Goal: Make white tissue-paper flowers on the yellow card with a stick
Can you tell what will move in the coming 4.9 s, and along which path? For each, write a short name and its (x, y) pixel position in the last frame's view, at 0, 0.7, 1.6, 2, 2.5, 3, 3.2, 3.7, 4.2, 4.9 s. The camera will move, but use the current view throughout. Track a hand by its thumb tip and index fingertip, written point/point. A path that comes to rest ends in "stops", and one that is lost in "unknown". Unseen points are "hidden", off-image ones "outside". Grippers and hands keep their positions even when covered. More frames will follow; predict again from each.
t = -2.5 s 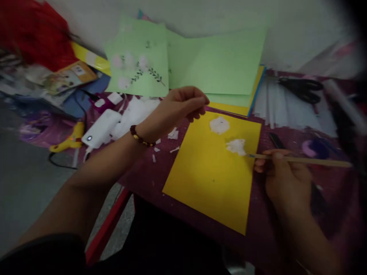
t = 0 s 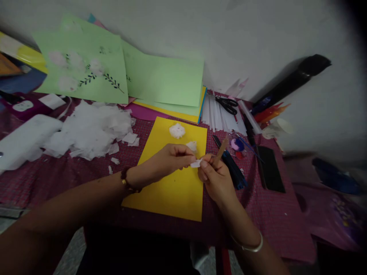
wooden stick: (220, 153) (214, 154) (234, 157) (220, 155) (215, 155) (216, 154) (215, 153) (214, 155) (221, 156) (219, 153)
white tissue-paper piece: (196, 163) (195, 157) (187, 136) (182, 140) (177, 144) (180, 143) (182, 145) (181, 145) (180, 144) (189, 149)
left hand: (197, 160)/(193, 165) (194, 158)/(189, 163) (187, 141)/(182, 139) (181, 142)/(180, 140) (177, 144)/(177, 144) (180, 143)/(180, 144) (182, 143)/(179, 145) (182, 141)/(178, 145) (182, 141)/(178, 145) (185, 148)/(187, 150)
right hand: (201, 161)/(200, 163) (197, 163)/(198, 167) (228, 150)/(213, 157) (208, 151)/(205, 153) (203, 150)/(200, 152) (204, 150)/(202, 153) (204, 150)/(201, 151) (202, 151)/(199, 154) (210, 150)/(205, 151) (208, 148)/(203, 150)

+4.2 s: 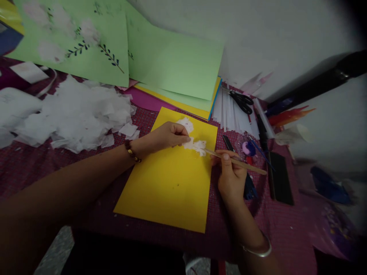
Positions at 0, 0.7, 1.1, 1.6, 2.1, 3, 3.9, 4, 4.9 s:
wooden stick: (236, 163) (233, 159) (237, 165) (225, 166) (234, 157) hidden (230, 158) (228, 157) (233, 156)
white tissue-paper piece: (188, 144) (196, 149) (197, 149) (197, 148) (197, 148) hidden hidden hidden hidden
white tissue-paper piece: hidden hidden hidden hidden hidden (125, 120) (195, 140) (194, 140) (198, 155)
left hand: (191, 140)/(185, 144) (192, 148)/(194, 150) (194, 146)/(192, 149) (195, 139)/(190, 146) (171, 101)/(163, 100) (118, 121)/(126, 115) (194, 137)/(192, 132) (194, 137)/(192, 134) (197, 150)/(203, 141)
right hand: (223, 154)/(216, 154) (220, 152)/(214, 153) (222, 156)/(215, 156) (210, 159)/(204, 156) (225, 151)/(217, 153) unknown

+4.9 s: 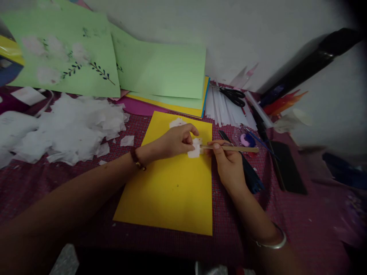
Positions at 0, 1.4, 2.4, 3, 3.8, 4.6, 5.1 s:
wooden stick: (229, 148) (242, 150) (240, 150) (223, 155) (215, 162) (227, 149) (231, 149)
white tissue-paper piece: (127, 141) (127, 141) (176, 135) (175, 140) (186, 158) (183, 149) (191, 151)
left hand: (193, 148)/(197, 138) (155, 103)/(151, 114) (177, 139)/(177, 140) (176, 143)/(175, 146) (184, 160)/(185, 160) (178, 145)/(185, 149) (185, 148)/(187, 150)
right hand: (215, 143)/(210, 146) (224, 144)/(218, 147) (232, 144)/(226, 150) (205, 151)/(201, 152) (201, 156)/(196, 154) (215, 144)/(208, 148) (218, 144)/(210, 148)

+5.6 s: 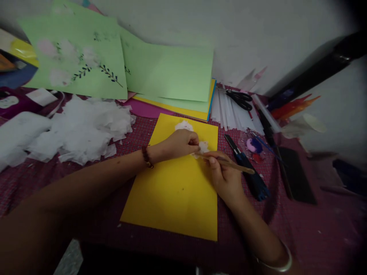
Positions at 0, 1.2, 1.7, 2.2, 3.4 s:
wooden stick: (227, 163) (245, 162) (241, 161) (236, 160) (238, 156)
white tissue-paper piece: hidden hidden hidden (117, 139) (197, 148)
left hand: (196, 147)/(195, 149) (194, 141)/(197, 142) (112, 141)/(119, 143) (109, 148)/(106, 149) (195, 148)/(193, 150)
right hand: (210, 159)/(203, 158) (232, 156)/(222, 157) unknown

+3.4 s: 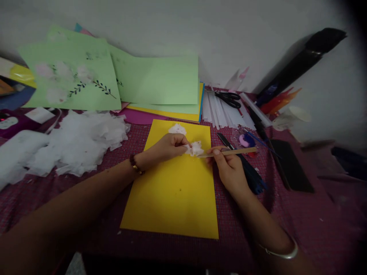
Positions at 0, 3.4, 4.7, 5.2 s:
white tissue-paper piece: hidden (146, 136) (180, 174) (182, 154)
left hand: (188, 150)/(187, 151) (134, 142)/(128, 141) (176, 169)/(173, 170) (178, 157)/(177, 157)
right hand: (213, 149)/(207, 157) (215, 150)/(210, 155) (218, 150)/(214, 155) (211, 151)/(207, 154)

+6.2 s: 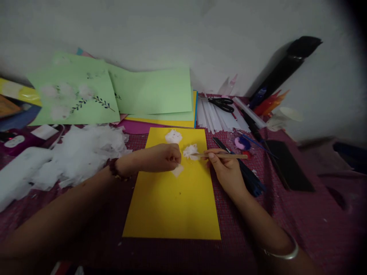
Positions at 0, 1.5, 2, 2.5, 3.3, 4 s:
wooden stick: (221, 156) (223, 163) (225, 158) (228, 156) (218, 154) (229, 156)
white tissue-paper piece: (127, 154) (127, 154) (127, 154) (121, 147) (184, 147) (192, 157)
right hand: (208, 153)/(205, 155) (207, 160)/(201, 160) (214, 155)/(208, 161) (215, 154)/(211, 158) (205, 152)/(202, 161) (217, 152)/(210, 156)

